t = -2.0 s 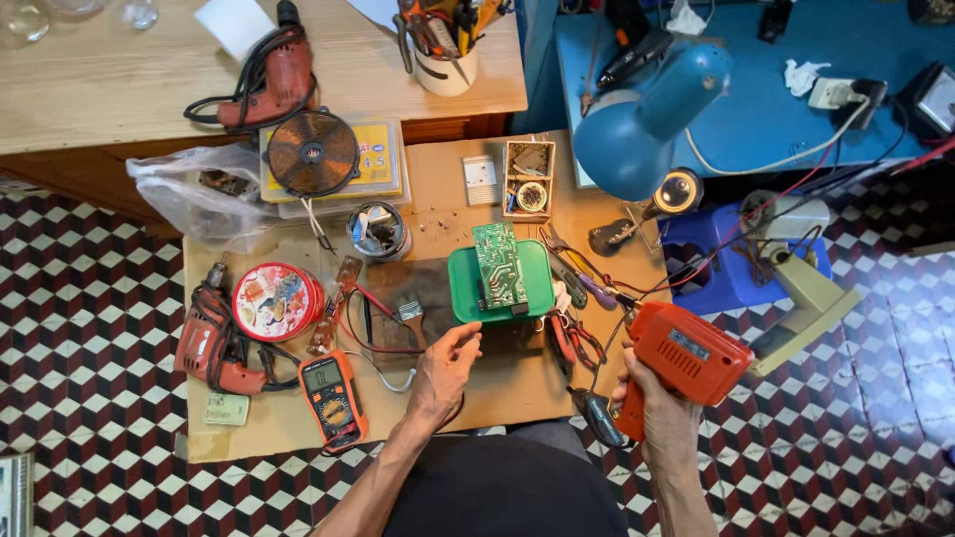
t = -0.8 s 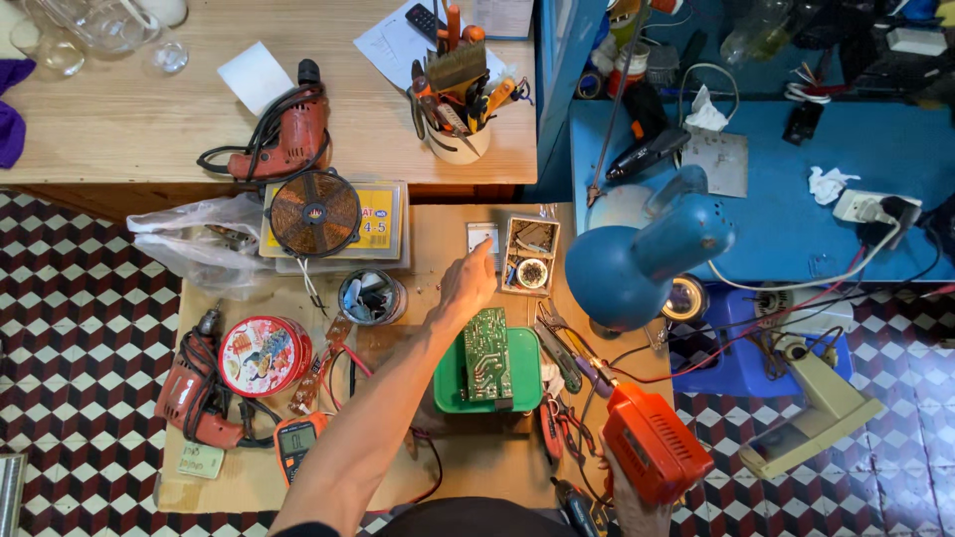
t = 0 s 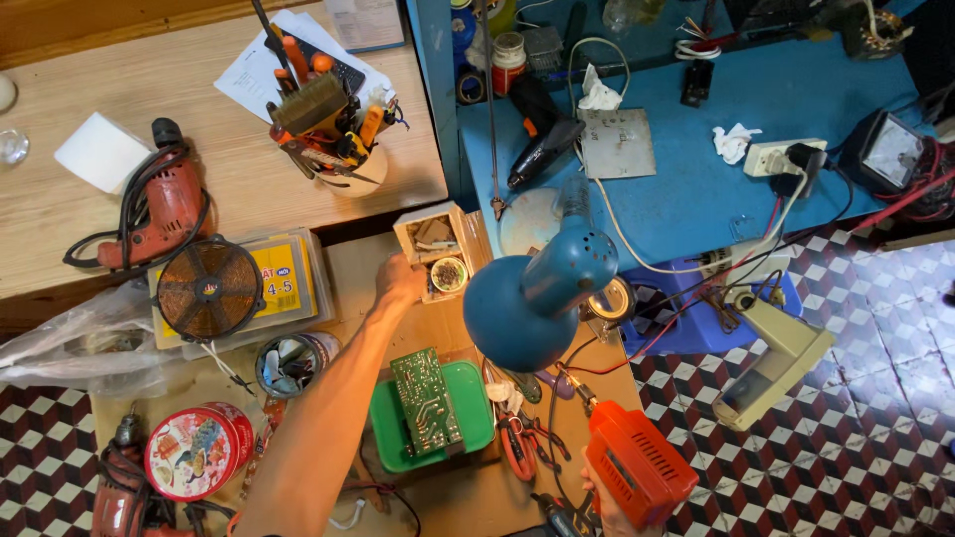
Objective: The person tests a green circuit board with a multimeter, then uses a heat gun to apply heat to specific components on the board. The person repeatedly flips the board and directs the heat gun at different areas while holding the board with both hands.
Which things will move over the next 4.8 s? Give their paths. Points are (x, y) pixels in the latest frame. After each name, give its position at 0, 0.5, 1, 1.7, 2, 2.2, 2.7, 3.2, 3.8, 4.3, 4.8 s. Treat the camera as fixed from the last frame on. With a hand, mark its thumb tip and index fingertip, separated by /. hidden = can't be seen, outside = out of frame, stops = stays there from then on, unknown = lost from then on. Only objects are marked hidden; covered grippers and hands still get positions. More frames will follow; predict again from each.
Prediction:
orange soldering gun: (639, 462) (712, 519) outside (886, 511) (880, 427) (880, 417) (874, 407) (868, 412) (888, 334) (799, 222) (798, 212)
small wooden box holding solder supplies: (436, 254) (416, 394) (738, 398) (690, 186) (687, 209) (689, 216) (706, 230) (663, 175) (708, 202) stops
left hand: (418, 267)/(413, 262) (379, 401)/(368, 390) (690, 396)/(669, 388) (665, 197)/(650, 192) (664, 217)/(650, 211) (666, 222)/(651, 216) (688, 239)/(641, 210) (653, 181)/(613, 160) (695, 222)/(648, 180) (574, 448)/(565, 391) (518, 458)/(521, 423)
right hand: (595, 450)/(605, 433) (647, 506)/(657, 489) outside/(800, 520) (822, 457)/(826, 442) (814, 414)/(817, 401) (811, 400)/(809, 393) (804, 396)/(797, 384) (801, 402)/(796, 388) (814, 328)/(803, 328) (743, 236)/(739, 246) (738, 225)/(735, 233)

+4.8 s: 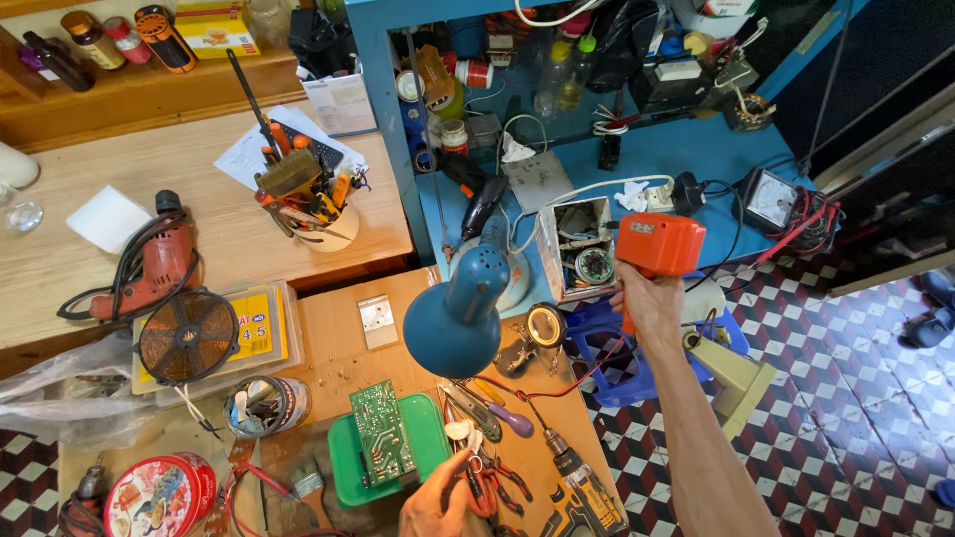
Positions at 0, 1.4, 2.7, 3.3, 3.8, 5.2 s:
orange soldering gun: (658, 248) (647, 241) (685, 314) (559, 454) (551, 461) (533, 463)
green circuit board: (382, 433) (382, 433) (382, 433) (382, 433) (418, 391) (420, 398)
left hand: (458, 485)/(462, 452) (471, 449)/(474, 433) (484, 423)/(493, 409) (385, 436)/(375, 423) (419, 402)/(416, 403) (377, 430)/(382, 418)
right hand: (615, 261)/(619, 268) (606, 254)/(611, 271) (632, 316)/(632, 315) (525, 479)/(529, 466) (525, 494)/(529, 477) (501, 487)/(504, 454)

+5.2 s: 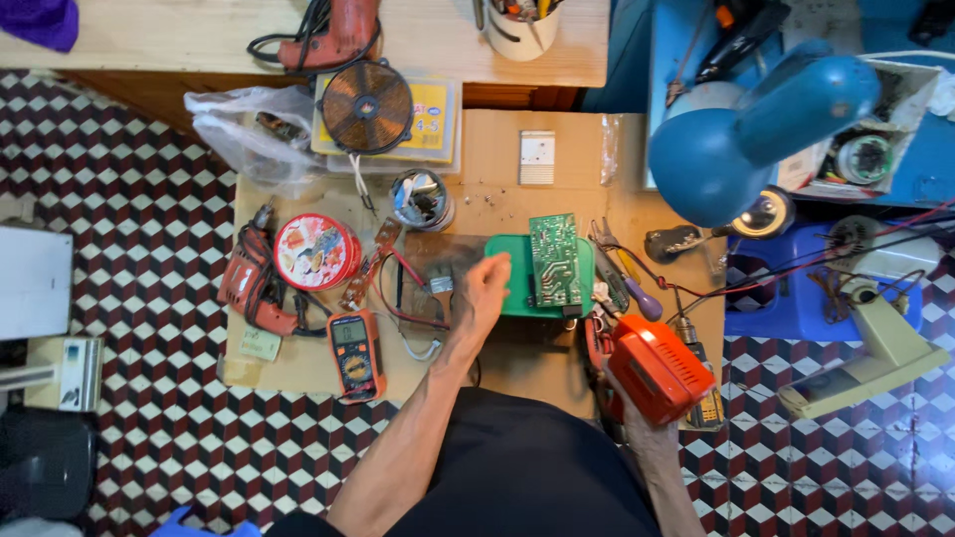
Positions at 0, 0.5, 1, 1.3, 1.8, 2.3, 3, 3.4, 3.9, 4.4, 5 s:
orange soldering gun: (658, 370) (716, 379) (734, 390) (737, 391) (742, 397) (672, 372) (650, 354) (653, 357) (661, 355) (654, 346) (652, 341)
green circuit board: (555, 263) (555, 263) (555, 263) (555, 263) (555, 263) (555, 263) (581, 258) stops
left hand: (501, 267)/(505, 258) (433, 293)/(415, 283) (427, 300)/(411, 288) (433, 300)/(417, 287) (440, 298)/(418, 272) (496, 281)/(488, 260) (559, 278)/(554, 276) (567, 278)/(555, 270) (563, 263)/(556, 260) (557, 271)/(562, 258) (556, 277)/(560, 268)
right hand: (611, 374)/(629, 348) (651, 372)/(663, 358) (675, 378)/(685, 368) (679, 378)/(687, 369) (680, 384)/(687, 374) (620, 374)/(626, 363) (601, 365)/(646, 329) (603, 365)/(620, 344) (611, 364)/(615, 354) (603, 356)/(608, 342) (605, 350)/(612, 337)

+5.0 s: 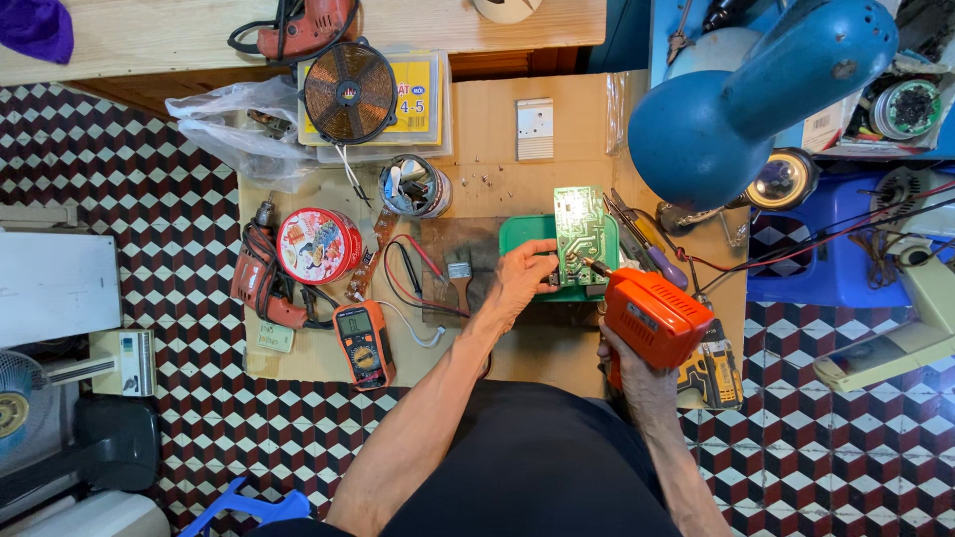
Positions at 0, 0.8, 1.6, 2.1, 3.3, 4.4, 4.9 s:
orange soldering gun: (655, 318) (659, 321) (665, 326) (679, 332) (570, 276) (559, 279) (559, 279)
green circuit board: (580, 237) (580, 236) (584, 237) (581, 235) (535, 234) (650, 277) (651, 276)
left hand: (552, 257)/(558, 246) (550, 256)/(555, 246) (561, 260)/(562, 248) (575, 261)/(570, 246) (500, 259)/(498, 239) (630, 317)/(628, 293) (632, 321)/(629, 299)
right hand: (605, 330)/(614, 316) (607, 334)/(615, 320) (611, 335)/(617, 325) (622, 341)/(629, 329) (592, 307)/(600, 260) (657, 335)/(642, 294) (663, 337)/(637, 298)

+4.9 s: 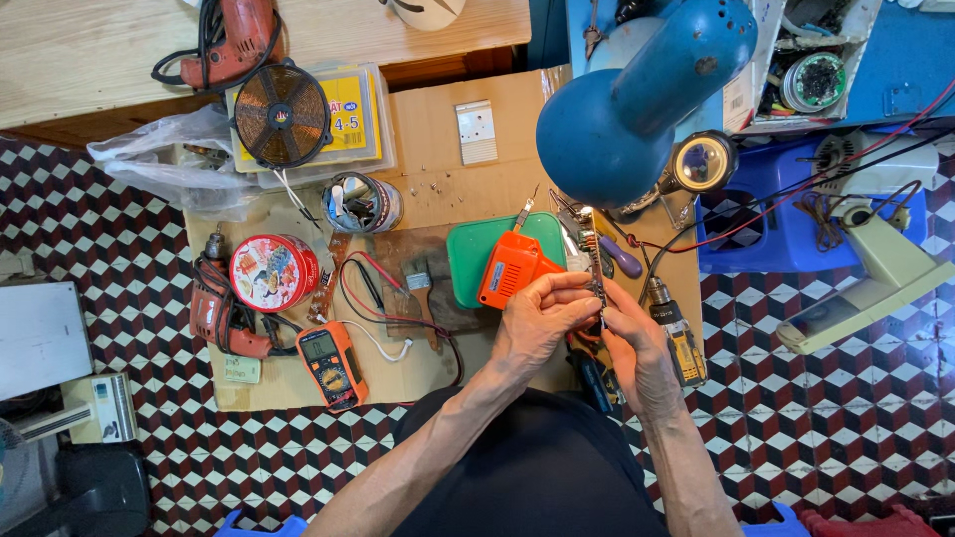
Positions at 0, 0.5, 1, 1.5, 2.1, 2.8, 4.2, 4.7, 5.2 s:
green circuit board: (592, 258) (597, 261) (602, 264) (593, 264) (604, 263) (597, 273) (588, 277) stops
left hand: (589, 302)/(587, 279) (591, 302)/(590, 272) (585, 298)/(583, 282) (597, 291)/(597, 277) (616, 299)/(610, 285) (601, 288)/(603, 286) stops
right hand: (616, 316)/(593, 278) (618, 312)/(592, 277) (659, 304)/(602, 289) (660, 303)/(603, 283) (666, 307)/(624, 286) (646, 304)/(603, 290) (642, 297)/(595, 286) (643, 299)/(596, 286) (645, 297)/(602, 290)

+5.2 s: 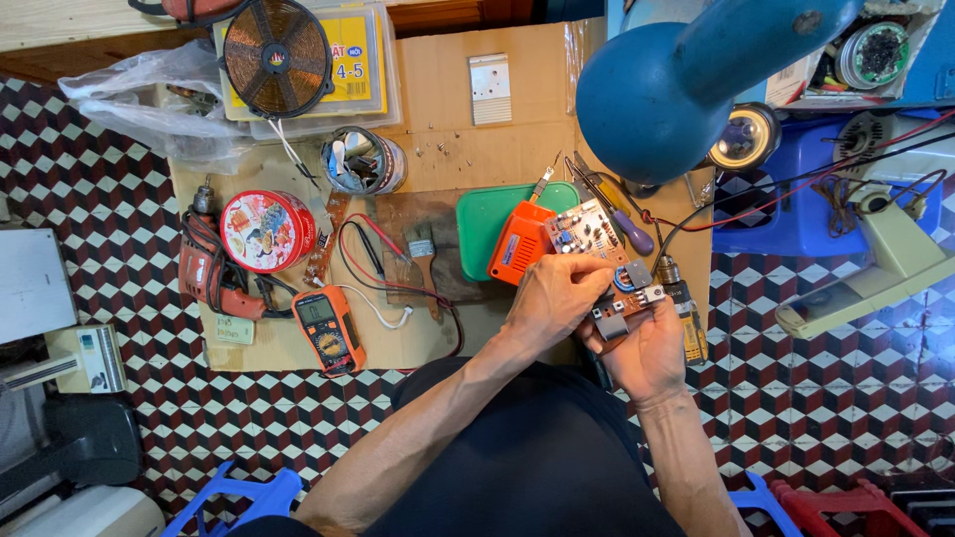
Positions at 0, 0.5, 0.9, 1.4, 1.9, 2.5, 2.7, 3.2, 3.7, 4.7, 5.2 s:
orange soldering gun: (521, 242) (521, 242) (521, 242) (483, 272) (670, 369) (603, 315) (600, 316) stops
green circuit board: (598, 260) (582, 227) (526, 215) (440, 200) (537, 212) stops
left hand: (610, 271)/(616, 271) (558, 272)/(574, 257) (501, 253)/(520, 245) (422, 239)/(439, 238) (513, 237)/(523, 235) (513, 243)/(518, 236) (513, 242)/(518, 234) (513, 243)/(517, 234) (512, 243)/(516, 235) (513, 244)/(513, 241) (515, 245)/(514, 244)
right hand: (658, 282)/(615, 271) (573, 289)/(604, 243) (561, 277)/(590, 230) (560, 278)/(560, 219) (632, 356)/(623, 341) (574, 312)/(579, 303) (572, 311)/(577, 302) (569, 311)/(574, 306) (567, 311)/(571, 309) (568, 312)/(573, 305) (570, 315)/(575, 318)

